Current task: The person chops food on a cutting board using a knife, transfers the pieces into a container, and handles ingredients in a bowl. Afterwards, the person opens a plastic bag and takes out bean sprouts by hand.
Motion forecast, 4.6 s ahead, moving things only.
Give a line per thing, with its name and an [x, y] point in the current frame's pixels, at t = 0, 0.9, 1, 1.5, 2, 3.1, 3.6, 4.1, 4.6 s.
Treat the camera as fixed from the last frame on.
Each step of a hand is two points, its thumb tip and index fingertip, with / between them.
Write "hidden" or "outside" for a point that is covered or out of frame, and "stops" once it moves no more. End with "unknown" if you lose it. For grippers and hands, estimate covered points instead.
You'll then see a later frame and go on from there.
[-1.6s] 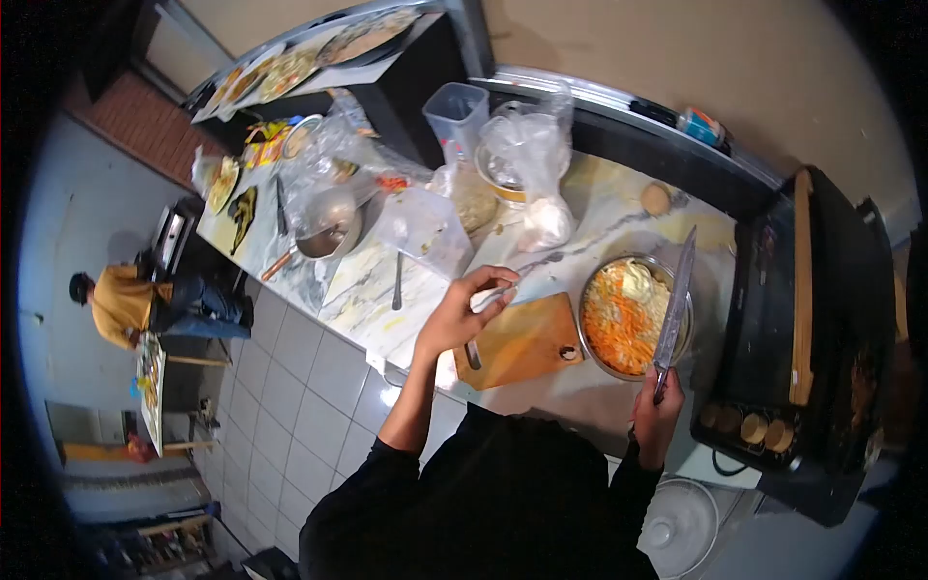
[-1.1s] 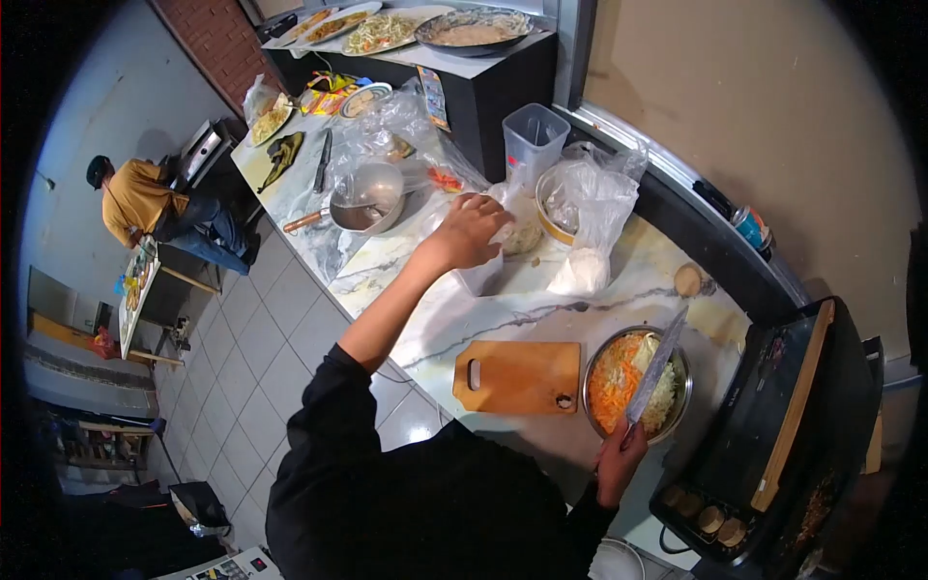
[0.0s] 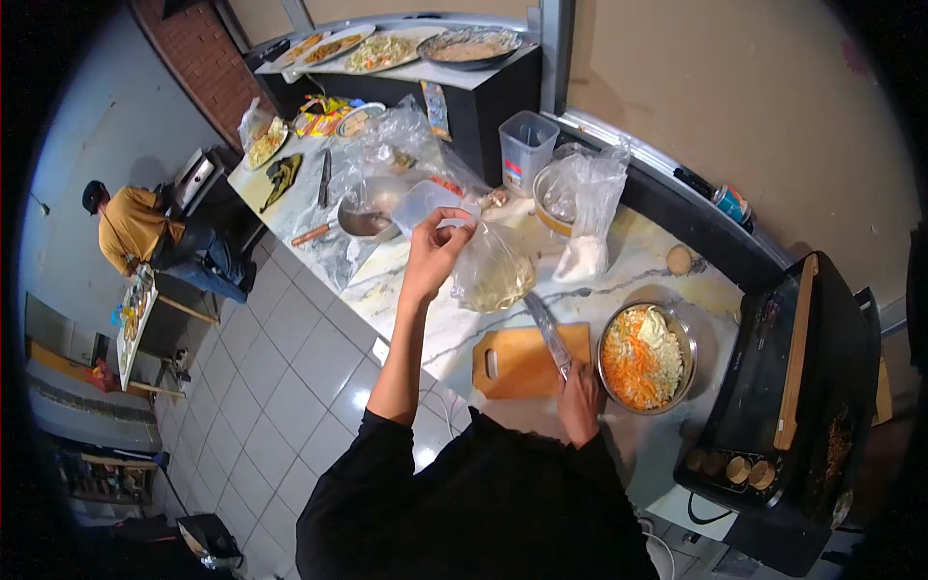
large kitchen knife: [552, 339] [495, 327] stops
clear plastic bag of bean sprouts: [490, 270] [483, 354] [485, 361] [483, 369] [482, 370] [480, 364] [463, 350] [446, 354] [444, 362]
left hand: [472, 227]/[469, 218] [452, 342]/[452, 334] [472, 347]/[468, 332] [468, 355]/[462, 340] [476, 358]/[466, 347] [460, 348]/[471, 335] [434, 320]/[442, 319] [401, 352]/[399, 322] [420, 392]/[414, 348]
right hand: [561, 376]/[573, 370] [509, 353]/[516, 348] [497, 363]/[500, 342] [500, 368]/[500, 354] [494, 368]/[498, 362] [500, 362]/[504, 365] [496, 354]/[498, 344] [498, 400]/[492, 385] [489, 381]/[477, 374]

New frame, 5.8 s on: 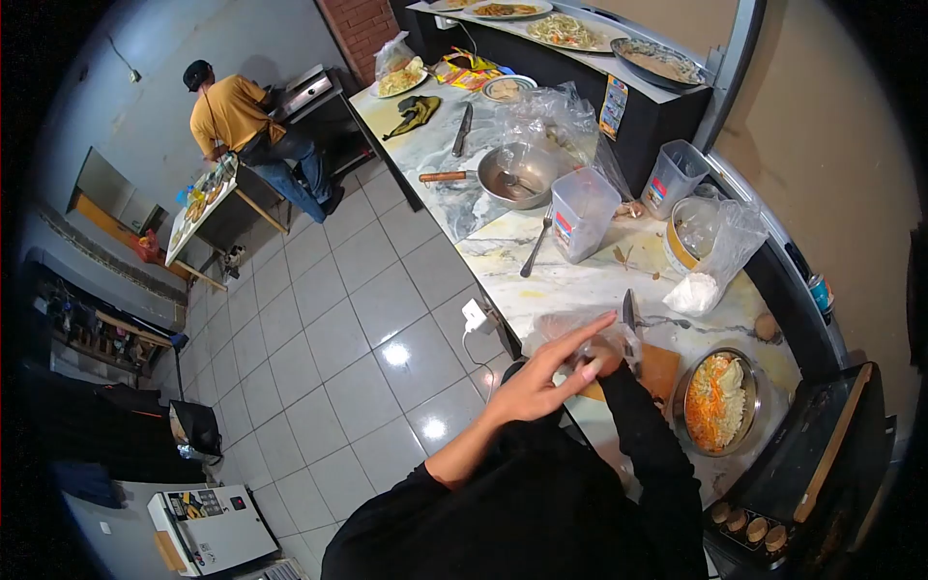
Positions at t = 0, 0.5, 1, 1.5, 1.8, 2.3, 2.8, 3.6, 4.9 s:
clear plastic bag of bean sprouts: [577, 342] [571, 317] [569, 324] [564, 328] [559, 322] [564, 320] [563, 315] [582, 309] [589, 315]
handful of bean sprouts: hidden hidden hidden hidden [557, 302] [577, 301] [578, 299] [666, 312] [656, 376]
left hand: [595, 368]/[608, 318] [567, 359]/[572, 313] [554, 351]/[558, 307] [550, 342]/[555, 303] [547, 320]/[547, 280] [557, 311]/[554, 273] [550, 307]/[549, 270] [553, 305]/[554, 275] [552, 315]/[551, 285]
right hand: [565, 354]/[553, 344] [553, 339]/[547, 323] [552, 335]/[549, 315] [560, 324]/[547, 304] [569, 309]/[558, 288] [587, 302]/[577, 288] [582, 297]/[573, 284] [671, 314]/[667, 293] [673, 376]/[673, 360]

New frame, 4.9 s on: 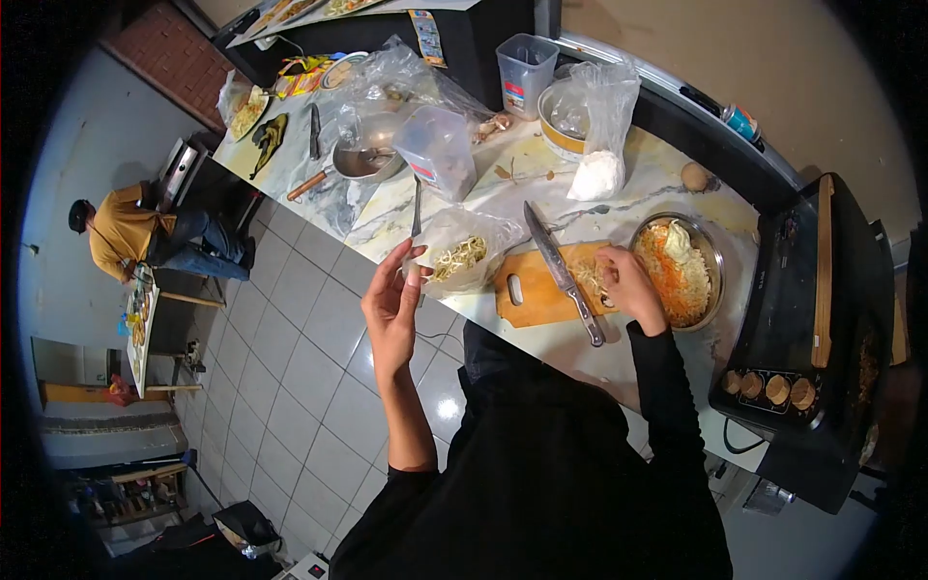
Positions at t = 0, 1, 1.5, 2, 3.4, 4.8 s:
clear plastic bag of bean sprouts: [461, 252] [461, 278] [456, 280] [462, 281] [465, 270] [474, 258]
handful of bean sprouts: hidden hidden hidden hidden [493, 252] [599, 273]
left hand: [419, 272]/[410, 242] [439, 321]/[421, 270] [432, 320]/[418, 274] [439, 319]/[428, 272] [447, 301]/[435, 251] [431, 290]/[422, 242]
right hand: [607, 268]/[599, 251] [477, 282]/[467, 273] [462, 275]/[442, 261] [470, 282]/[455, 269] [491, 257]/[475, 240] [599, 276]/[604, 255]

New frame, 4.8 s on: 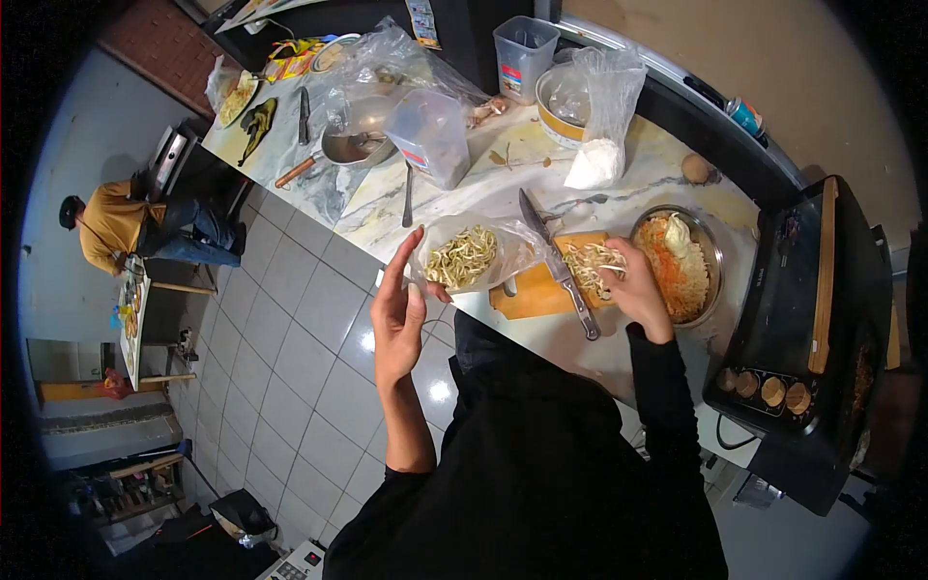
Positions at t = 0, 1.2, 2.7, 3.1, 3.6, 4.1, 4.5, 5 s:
clear plastic bag of bean sprouts: [467, 254] [461, 266] [458, 252] [462, 245] [474, 236] [473, 239] [456, 259] [459, 259]
handful of bean sprouts: hidden hidden [485, 240] [504, 243] [597, 261] [586, 259] hidden hidden
left hand: [422, 290]/[412, 235] [438, 311]/[409, 249] [448, 297]/[431, 239] [435, 289]/[418, 231] [409, 250]/[397, 208] [417, 255]/[406, 217] [415, 278]/[395, 238] [439, 294]/[421, 265]
right hand: [596, 270]/[602, 247] [462, 271]/[452, 265] [499, 242]/[492, 233] [523, 244]/[509, 232] [617, 274]/[616, 260] [617, 267]/[614, 248] [511, 266]/[521, 232] [530, 267]/[531, 243]

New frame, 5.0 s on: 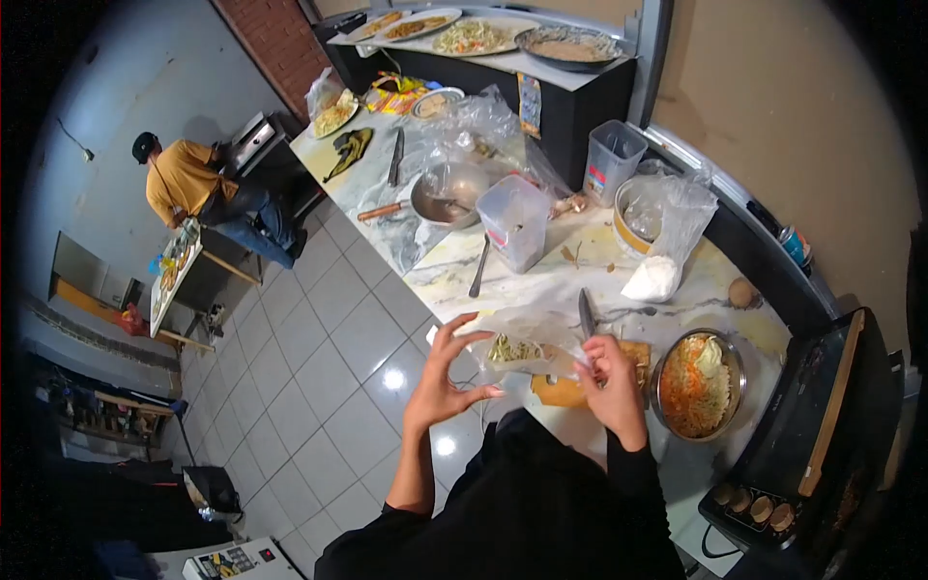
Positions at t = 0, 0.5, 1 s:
clear plastic bag of bean sprouts: [522, 348] [529, 377] [537, 453]
left hand: [498, 374]/[489, 346] [515, 332]/[523, 360] [536, 393]/[554, 413]
right hand: [579, 367]/[585, 347] [576, 398]/[552, 384] [543, 426]/[530, 423]

